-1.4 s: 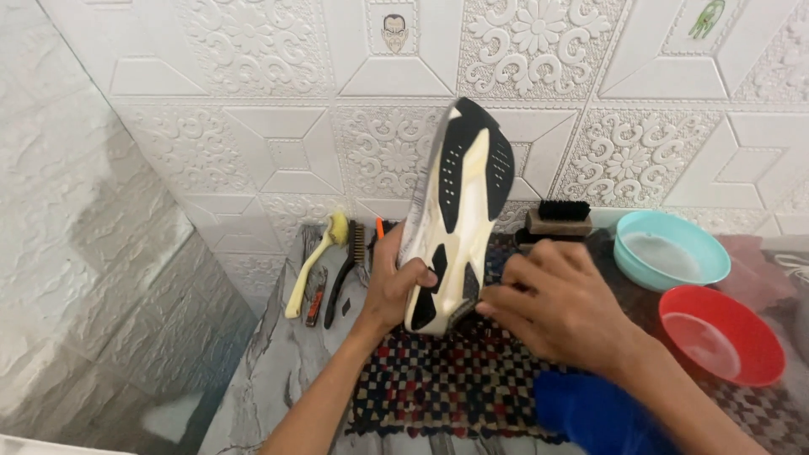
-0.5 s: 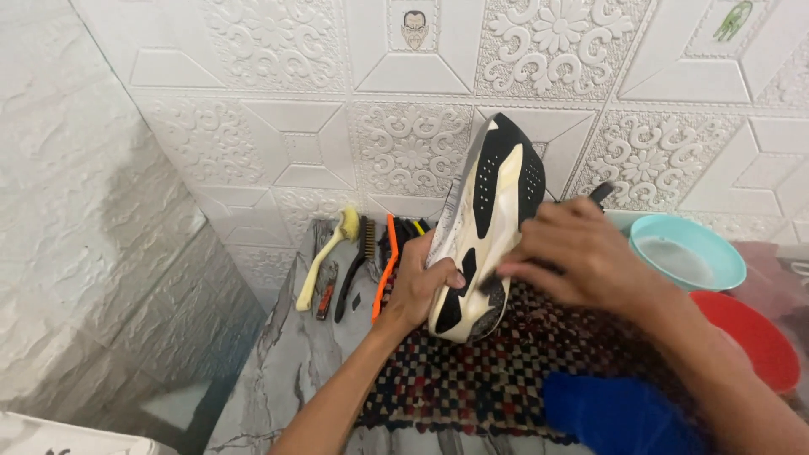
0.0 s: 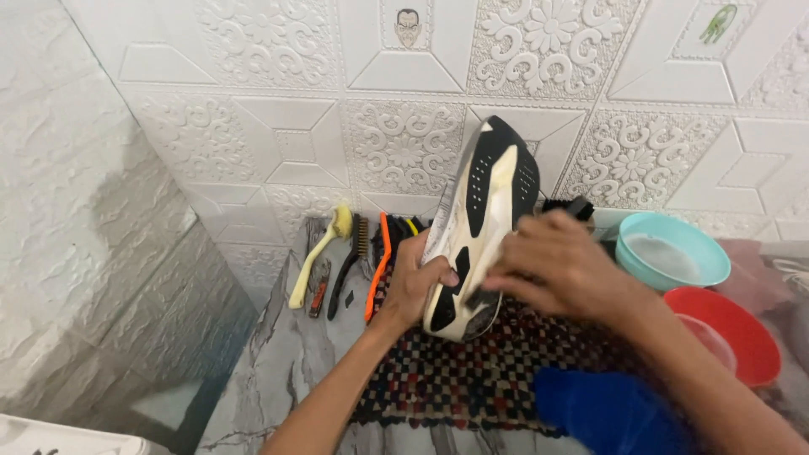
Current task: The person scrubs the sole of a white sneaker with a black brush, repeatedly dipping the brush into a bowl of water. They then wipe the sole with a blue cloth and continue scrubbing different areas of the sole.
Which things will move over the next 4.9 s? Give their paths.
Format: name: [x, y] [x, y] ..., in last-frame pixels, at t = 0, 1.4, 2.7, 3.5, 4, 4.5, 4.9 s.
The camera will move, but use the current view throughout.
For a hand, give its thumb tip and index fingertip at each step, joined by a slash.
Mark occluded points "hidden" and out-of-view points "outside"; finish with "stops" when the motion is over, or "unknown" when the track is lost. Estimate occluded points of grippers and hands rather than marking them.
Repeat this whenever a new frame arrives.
white sneaker with black and cream sole: [480, 227] [483, 233] [494, 239] [469, 218] [469, 211] [417, 188] [403, 181]
black long-handled brush: [528, 253] [511, 267] [534, 263] [523, 269] [543, 236] [518, 249] [480, 287]
left hand: [458, 278]/[453, 267] [448, 272]/[457, 259] [465, 285]/[467, 271] [441, 273]/[439, 258] [447, 271]/[443, 259] [409, 247]/[413, 215] [391, 244]/[394, 201]
right hand: [480, 288]/[495, 278] [469, 293]/[494, 291] [480, 293]/[508, 289] [467, 299]/[500, 296] [494, 250]/[515, 259] [529, 255]/[519, 247] [469, 299]/[466, 284]

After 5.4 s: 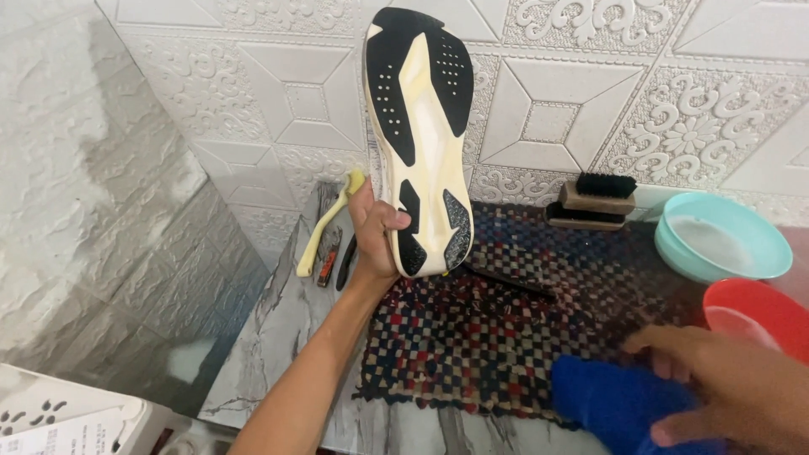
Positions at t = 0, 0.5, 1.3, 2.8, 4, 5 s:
white sneaker with black and cream sole: [421, 142] [438, 149] [437, 155] [446, 162] [414, 164] [428, 153]
black long-handled brush: [508, 281] [508, 281] hidden hidden hidden [539, 289]
blue cloth: [626, 404] [631, 362] [537, 297] [556, 292] [561, 260] [634, 401]
left hand: [405, 214]/[411, 173] [421, 218]/[433, 179] [431, 224]/[421, 220] [434, 224]/[439, 197] [413, 218]/[413, 174] [411, 215]/[421, 177]
right hand: [648, 427]/[627, 360] [656, 297]/[631, 285] [494, 282]/[465, 266] [533, 225]/[532, 203] [492, 256]/[504, 244] [573, 308]/[567, 284]

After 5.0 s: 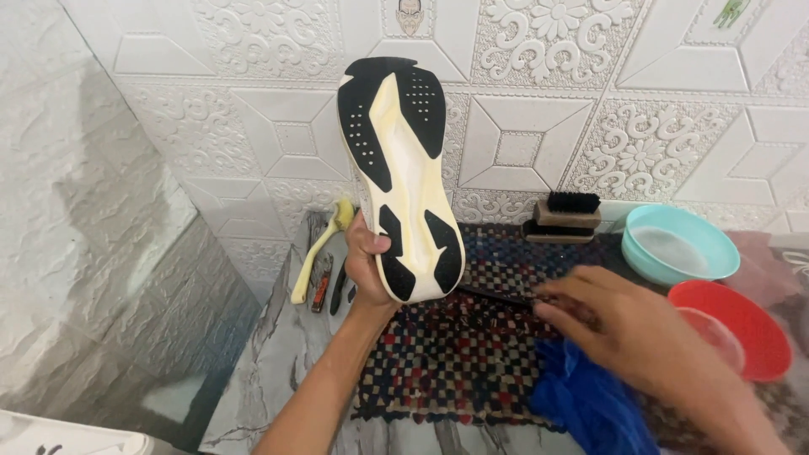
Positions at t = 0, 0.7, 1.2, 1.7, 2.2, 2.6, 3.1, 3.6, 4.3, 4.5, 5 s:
white sneaker with black and cream sole: [401, 179] [400, 177] [421, 185] [411, 186] [423, 187] [454, 202] [460, 202] [469, 204] [421, 186] [417, 186] [370, 181]
black long-handled brush: [512, 300] [533, 235] [698, 236] [741, 323] [744, 287] [503, 286] [496, 280] [513, 255] [531, 231] [532, 238] [498, 272]
left hand: [388, 237]/[395, 201] [384, 238]/[390, 177] [404, 252]/[417, 204] [398, 249]/[408, 196] [407, 249]/[425, 202] [421, 255]/[440, 226] [424, 258]/[444, 231] [431, 259]/[450, 232] [405, 243]/[412, 214] [410, 239]/[415, 199] [369, 231]/[366, 198]
right hand: [543, 315]/[538, 294] [538, 242]/[532, 233] [710, 235]/[707, 240] [765, 329]/[782, 328] [782, 309]/[769, 287] [488, 301]/[485, 292] [469, 289]/[494, 288] [481, 269]/[512, 273] [493, 250]/[511, 247] [494, 249]/[517, 253] [478, 273]/[493, 264]

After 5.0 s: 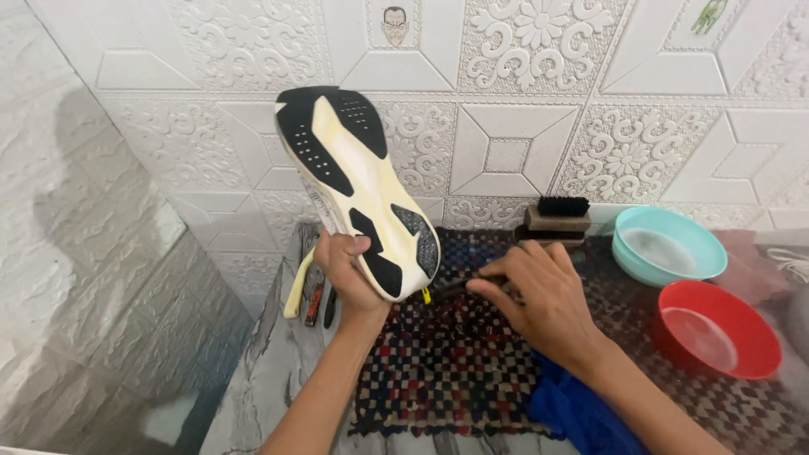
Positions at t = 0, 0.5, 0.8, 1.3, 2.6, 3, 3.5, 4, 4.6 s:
white sneaker with black and cream sole: [358, 193] [329, 210] [339, 214] [329, 211] [452, 232] [452, 230] [467, 288] [451, 261] [452, 255]
black long-handled brush: [487, 282] [458, 305] [439, 293] [465, 295] [691, 245] [707, 249] [738, 321] [660, 308] [558, 283]
left hand: [358, 244]/[354, 210] [331, 238]/[330, 237] [343, 242]/[339, 211] [330, 237]/[331, 212] [409, 298]/[440, 235] [434, 292]/[446, 233] [432, 246]/[443, 188] [439, 258]/[433, 189] [462, 286]/[427, 202]
right hand: [468, 284]/[482, 274] [446, 309]/[436, 288] [432, 298]/[419, 275] [449, 293]/[447, 285] [699, 248]/[692, 245] [722, 260]/[709, 251] [763, 331]/[755, 313] [679, 323]/[670, 298] [502, 311]/[538, 295]

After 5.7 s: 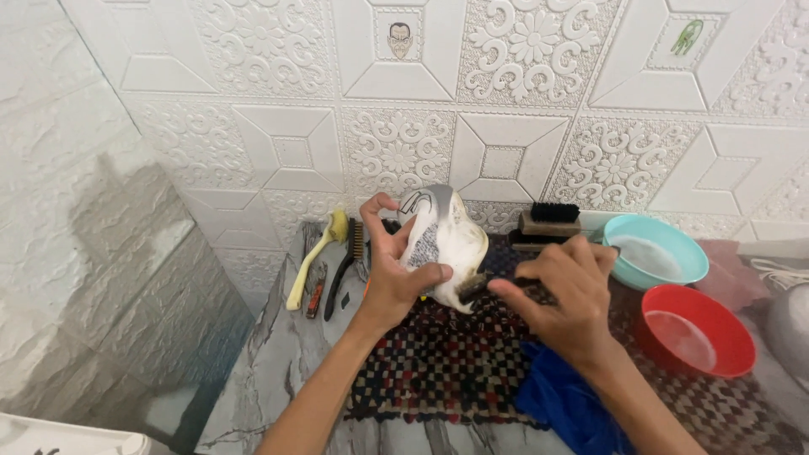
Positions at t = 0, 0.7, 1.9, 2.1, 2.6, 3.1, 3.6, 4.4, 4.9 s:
black long-handled brush: [533, 270] [527, 266] [531, 253] [534, 255] [533, 272] [532, 256] [510, 302] [679, 242] [716, 333]
left hand: [450, 270]/[397, 210] [443, 254]/[385, 202] [441, 253]/[383, 203] [439, 256]/[383, 204] [446, 260]/[388, 205] [440, 250]/[385, 205] [443, 256]/[392, 206] [433, 256]/[381, 207] [427, 253]/[375, 208]
right hand: [485, 280]/[513, 278] [477, 271]/[504, 272] [485, 253]/[514, 257] [488, 256]/[517, 259] [479, 275]/[508, 278] [482, 256]/[512, 263] [474, 303]/[508, 303] [687, 246]/[682, 238] [742, 349]/[724, 330]

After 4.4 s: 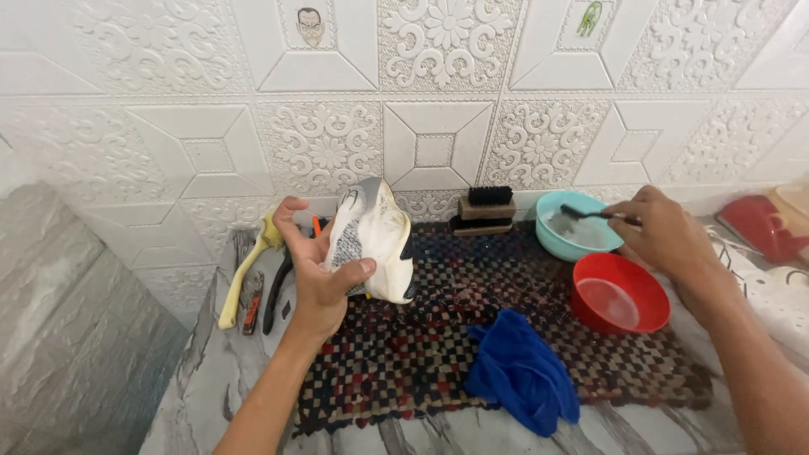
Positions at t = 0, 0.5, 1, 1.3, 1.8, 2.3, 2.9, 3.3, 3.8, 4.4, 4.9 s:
black long-handled brush: [604, 216] [640, 296] [656, 263] [511, 272] [449, 253] [440, 251] [451, 240] [466, 234] [438, 273] [439, 273] [451, 252]
left hand: [371, 257]/[311, 211] [365, 255]/[304, 212] [369, 251]/[309, 210] [377, 253]/[317, 208] [357, 256]/[298, 198] [364, 250]/[305, 197] [369, 252]/[309, 201] [379, 255]/[322, 206] [373, 252]/[309, 202] stops
right hand: [610, 219]/[606, 212] [663, 308]/[647, 292] [680, 281]/[675, 261] [508, 278]/[510, 278] [409, 260]/[437, 259] [388, 261]/[417, 258] [398, 252]/[429, 252] [409, 248]/[443, 250] [402, 280]/[433, 280] [403, 273]/[433, 278] [414, 252]/[435, 260]

